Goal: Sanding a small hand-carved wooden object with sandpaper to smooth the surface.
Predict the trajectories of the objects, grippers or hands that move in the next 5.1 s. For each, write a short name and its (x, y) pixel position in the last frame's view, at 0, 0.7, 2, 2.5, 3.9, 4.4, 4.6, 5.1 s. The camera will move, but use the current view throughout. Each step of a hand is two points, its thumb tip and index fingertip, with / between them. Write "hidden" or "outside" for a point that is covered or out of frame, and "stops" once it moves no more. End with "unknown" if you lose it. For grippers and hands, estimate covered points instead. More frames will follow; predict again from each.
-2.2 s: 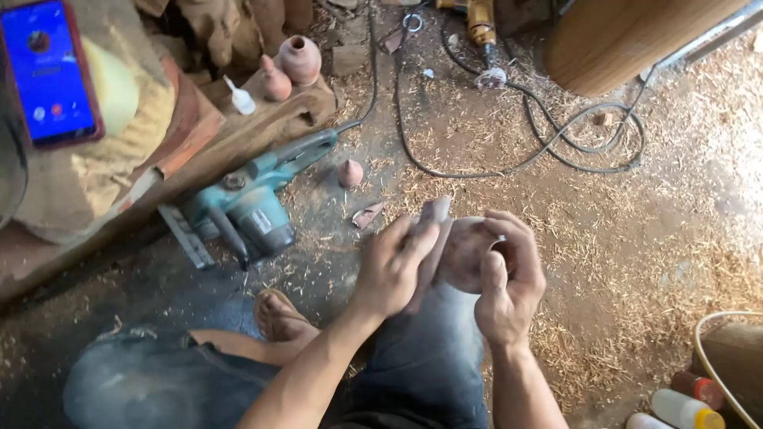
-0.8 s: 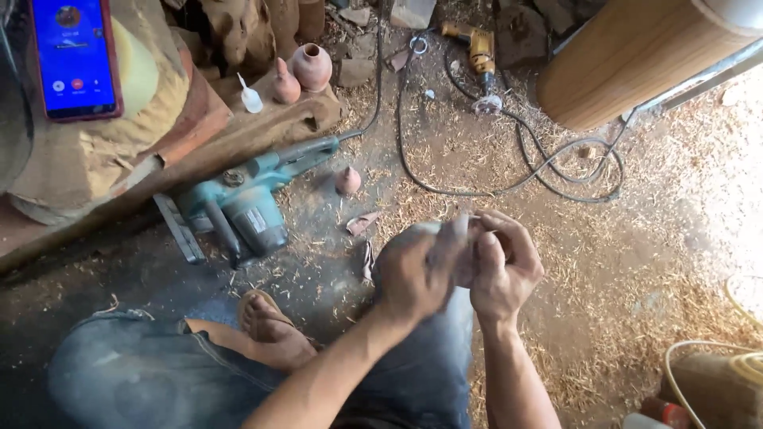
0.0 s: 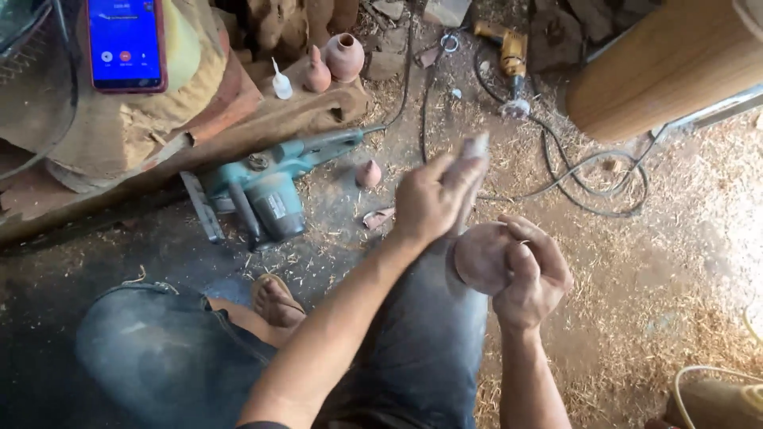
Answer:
folded piece of sandpaper: (470, 173) (422, 225) (475, 234) (474, 240) (470, 224) (481, 207) (476, 229) (486, 241)
left hand: (476, 165)/(465, 183) (424, 223)/(420, 221) (483, 225)/(468, 252) (482, 230)/(469, 258) (472, 223)/(448, 259) (483, 205)/(458, 233) (477, 223)/(456, 251) (489, 238)/(461, 267)
right hand: (518, 245)/(507, 227) (537, 244)/(525, 223) (512, 231)/(512, 218) stops

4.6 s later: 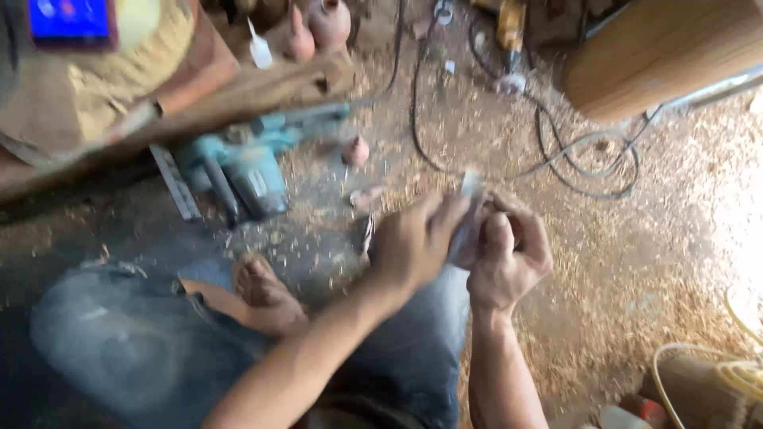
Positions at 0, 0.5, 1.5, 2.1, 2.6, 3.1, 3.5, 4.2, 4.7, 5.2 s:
round reddish-brown wooden vase: (471, 234) (476, 234) (489, 242) (476, 235) (473, 227) (471, 233) (475, 229) (473, 234) (467, 237) (473, 225)
folded piece of sandpaper: (465, 209) (476, 221) (468, 222) (461, 200) (466, 231) (461, 189) (460, 223) (465, 212) (450, 176) (464, 224)
left hand: (466, 202)/(443, 231) (479, 218)/(448, 248) (479, 222)/(462, 231) (470, 198)/(451, 232) (482, 228)/(454, 250) (475, 179)/(447, 213) (477, 219)/(450, 242) (469, 207)/(444, 236) (472, 156)/(445, 188) (478, 227)/(458, 232)
right hand: (496, 215)/(495, 204) (501, 213)/(498, 200) (515, 242)/(510, 214) (500, 222)/(499, 206) (496, 220)/(491, 203) (478, 223)/(486, 215) (483, 219)/(490, 212) (491, 222)/(491, 223) (490, 235)/(487, 218) (487, 208)/(490, 193)

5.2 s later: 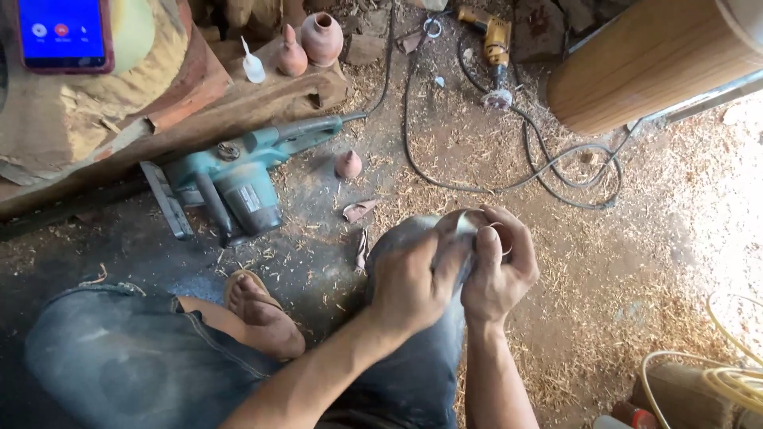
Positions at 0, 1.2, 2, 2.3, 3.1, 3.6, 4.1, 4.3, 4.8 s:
round reddish-brown wooden vase: (467, 242) (464, 241) (457, 246) (465, 247) (453, 251) (458, 236) (453, 251) (461, 247) (462, 275)
folded piece of sandpaper: (459, 242) (461, 241) (432, 176) (449, 235) (450, 209) (443, 242) (442, 181) (417, 202) (425, 229)
left hand: (473, 246)/(453, 249) (461, 234)/(436, 269) (446, 158)/(431, 182) (460, 237)/(432, 262) (455, 192)/(434, 216) (462, 246)/(442, 252) (453, 162)/(428, 183) (426, 178)/(420, 206) (424, 207)/(420, 239)
right hand: (480, 226)/(483, 211) (484, 224)/(480, 211) (492, 228)/(487, 212) (486, 231)/(484, 215) (469, 228)/(472, 213) (476, 226)/(476, 213) (484, 229)/(477, 215) (497, 235)/(488, 213) (487, 287)/(479, 224)

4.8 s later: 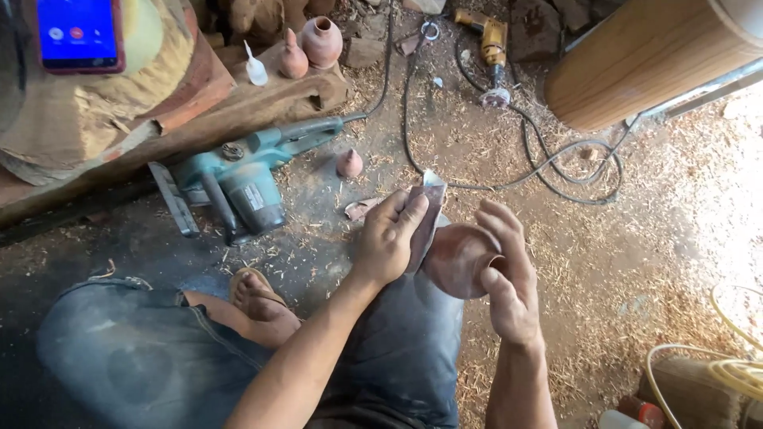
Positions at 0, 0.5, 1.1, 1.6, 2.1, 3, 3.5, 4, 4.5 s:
round reddish-brown wooden vase: (461, 260) (471, 248) (465, 243) (461, 243) (461, 241) (466, 240) (453, 243) (459, 240) (449, 242)
folded piece of sandpaper: (426, 218) (457, 232) (459, 230) (451, 210) (451, 212) (457, 224) (433, 235) (444, 242) (442, 201)
left hand: (424, 197)/(421, 228) (470, 227)/(443, 249) (461, 223)/(455, 219) (461, 201)/(444, 227) (451, 216)/(445, 209) (465, 218)/(456, 201) (447, 235)/(440, 235) (456, 247)/(439, 252) (447, 184)/(427, 204)
right hand: (486, 270)/(477, 211) (478, 239)/(488, 219) (476, 230)/(479, 218) (481, 224)/(475, 208) (482, 227)/(479, 211) (488, 236)/(478, 216) (477, 239)/(464, 228) (488, 235)/(479, 218) (463, 229)/(468, 226)

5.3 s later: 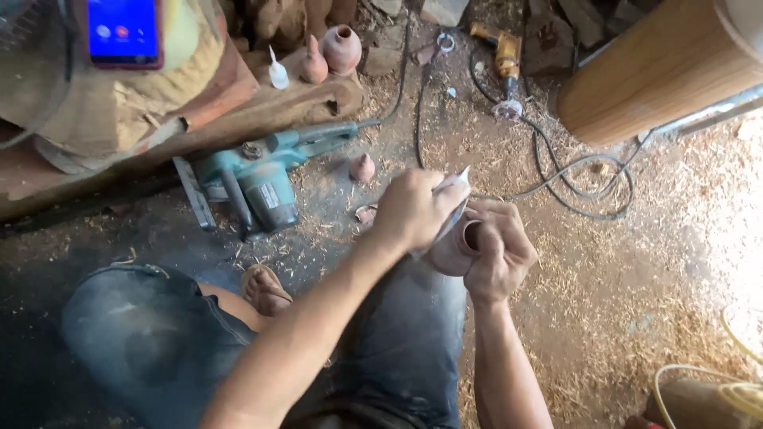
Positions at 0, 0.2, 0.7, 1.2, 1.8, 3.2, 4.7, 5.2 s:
round reddish-brown wooden vase: (455, 243) (462, 250) (456, 240) (481, 218) (460, 290) (489, 241) (469, 234) (478, 243)
folded piece of sandpaper: (452, 204) (435, 235) (437, 227) (404, 231) (418, 264) (465, 223) (422, 163) (442, 217)
left hand: (462, 182)/(438, 210) (445, 229)/(442, 226) (447, 225)/(447, 232) (401, 203)/(412, 216) (404, 250)/(443, 251) (477, 221)/(464, 232) (444, 153)/(437, 160) (429, 213)/(433, 234)
right hand: (483, 226)/(468, 216) (501, 244)/(483, 226) (469, 226)/(475, 209) (528, 211)/(509, 180) (476, 342)/(486, 264) (504, 233)/(519, 221) (505, 230)/(512, 213) (497, 245)/(508, 219)

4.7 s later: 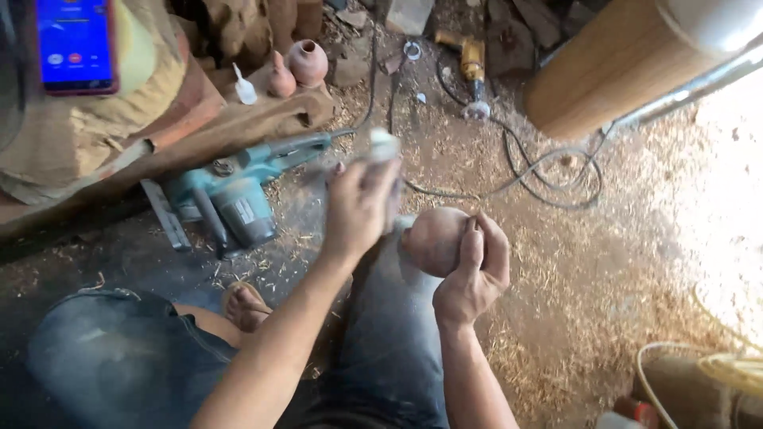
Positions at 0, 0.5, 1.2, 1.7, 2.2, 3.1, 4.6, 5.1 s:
folded piece of sandpaper: (386, 173) (409, 226) (400, 215) (406, 219) (409, 202) (395, 217) (410, 195) (400, 190)
left hand: (407, 162)/(401, 169) (395, 223)/(401, 244) (402, 229)/(413, 239) (412, 221)/(424, 249) (417, 209)/(397, 235) (411, 220)/(400, 249) (417, 199)/(406, 221) (410, 194)/(399, 217)
right hand: (473, 234)/(479, 217) (464, 251)/(475, 223) (444, 232)/(457, 211) (444, 238)/(453, 216) (445, 227)/(455, 210) (435, 227)/(442, 213) (455, 225)/(468, 208) (453, 219)/(463, 204)

